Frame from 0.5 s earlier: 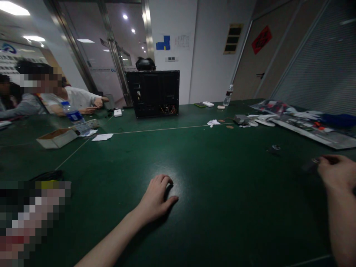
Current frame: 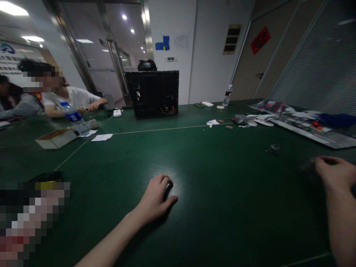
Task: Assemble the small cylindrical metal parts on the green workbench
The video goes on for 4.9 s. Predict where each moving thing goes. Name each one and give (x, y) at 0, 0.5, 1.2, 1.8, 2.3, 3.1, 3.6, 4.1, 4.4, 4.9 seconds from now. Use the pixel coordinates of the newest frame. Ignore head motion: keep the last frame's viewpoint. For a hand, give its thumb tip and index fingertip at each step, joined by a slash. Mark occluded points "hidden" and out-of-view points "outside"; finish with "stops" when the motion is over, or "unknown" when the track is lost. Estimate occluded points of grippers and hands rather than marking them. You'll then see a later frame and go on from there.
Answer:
short dark metal cylinder: (274, 149) (274, 149) (274, 146) (179, 175) (172, 188) (174, 183) (175, 182) (174, 183) (174, 184) (173, 186)
left hand: (177, 198)/(174, 186) (177, 198)/(175, 186) (177, 197)/(175, 187) (177, 200)/(172, 179) (171, 194)/(173, 185) (171, 184)/(171, 175) (172, 192)/(173, 177) (169, 194)/(172, 180) (169, 195)/(172, 180) (169, 194)/(173, 183)
right hand: (317, 160)/(319, 161) (306, 148)/(317, 147) (270, 148)/(273, 145) (181, 181)/(176, 168) (175, 193)/(170, 184) (175, 195)/(171, 177) (175, 192)/(171, 175) (176, 196)/(172, 174) stops

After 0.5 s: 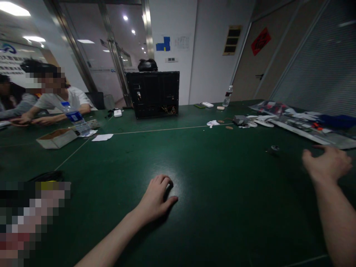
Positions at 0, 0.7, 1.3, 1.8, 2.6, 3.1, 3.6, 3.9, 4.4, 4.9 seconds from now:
short dark metal cylinder: (275, 150) (274, 148) (179, 175) (173, 188) (174, 183) (175, 182) (174, 183) (174, 184) stops
left hand: (177, 198)/(175, 186) (177, 198)/(175, 187) (177, 201)/(172, 179) (171, 195)/(173, 186) (171, 185)/(172, 175) (172, 192)/(173, 177) (169, 194)/(172, 180) (170, 195)/(172, 180) (169, 194)/(173, 183) (170, 194)/(173, 184)
right hand: (306, 150)/(317, 149) (270, 149)/(273, 146) (182, 181)/(177, 168) (175, 193)/(170, 184) (175, 195)/(171, 177) (176, 193)/(172, 175) (176, 196)/(172, 175) stops

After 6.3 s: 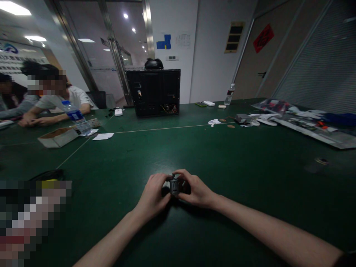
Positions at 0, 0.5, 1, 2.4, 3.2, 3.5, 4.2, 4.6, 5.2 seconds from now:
left hand: (169, 193)/(173, 183) (169, 193)/(174, 183) (169, 193)/(173, 183) (175, 189)/(176, 183) (176, 190)/(176, 184) (174, 187)/(179, 183) (175, 188)/(179, 183) (173, 188)/(173, 181) (172, 190)/(171, 184)
right hand: (178, 197)/(173, 177) (178, 197)/(173, 177) (178, 197)/(174, 176) (179, 199)/(170, 181) (180, 199)/(172, 181) (179, 200)/(172, 180) (179, 199)/(172, 180) (182, 193)/(171, 179) (181, 182)/(176, 180)

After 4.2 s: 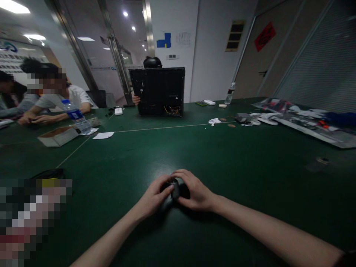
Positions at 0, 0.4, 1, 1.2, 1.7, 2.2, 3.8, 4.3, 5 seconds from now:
short dark metal cylinder: (175, 191) (172, 185) (171, 183) (169, 183) (171, 182) (175, 176) hidden (285, 150) (285, 150)
tiny shiny metal piece: hidden hidden hidden hidden hidden hidden (178, 186) (178, 186) (178, 176)
left hand: (174, 187)/(179, 182) (173, 187)/(173, 181) (172, 190)/(171, 183) (172, 188)/(171, 181) (171, 188)/(171, 181) (174, 193)/(168, 172) (176, 195)/(173, 177) (174, 194)/(172, 178) (173, 193)/(173, 179)
right hand: (179, 198)/(171, 179) (181, 192)/(171, 179) (181, 182)/(175, 179) (182, 181)/(177, 176) (179, 187)/(174, 178) (176, 180)/(172, 171) unknown

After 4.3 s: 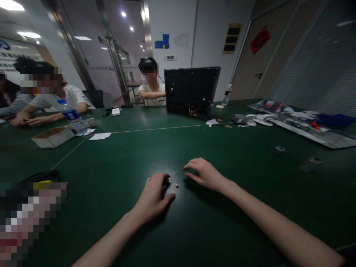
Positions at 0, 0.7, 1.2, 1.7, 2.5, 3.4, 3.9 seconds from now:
tiny shiny metal piece: (177, 186) (178, 177) (179, 175) (181, 176) hidden hidden hidden
right hand: (187, 175)/(185, 171) (180, 179)/(178, 177) (182, 176)/(180, 176) (184, 181)/(181, 176) (223, 140)/(221, 138) unknown

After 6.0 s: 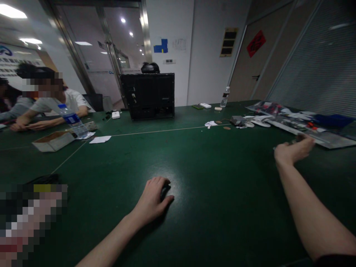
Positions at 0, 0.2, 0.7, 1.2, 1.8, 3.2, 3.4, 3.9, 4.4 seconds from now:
larger silver metal cylinder: (298, 139) (242, 134) (173, 186) (173, 187) (173, 184) stops
left hand: (173, 196)/(172, 187) (174, 196)/(172, 186) (171, 200)/(169, 176) stops
right hand: (280, 142)/(292, 133) (236, 138)/(241, 128) (173, 195)/(165, 174) (179, 196)/(171, 175) (176, 189)/(170, 173) (178, 201)/(171, 176) (178, 201)/(171, 176) (177, 200)/(170, 175) (177, 197)/(172, 173)

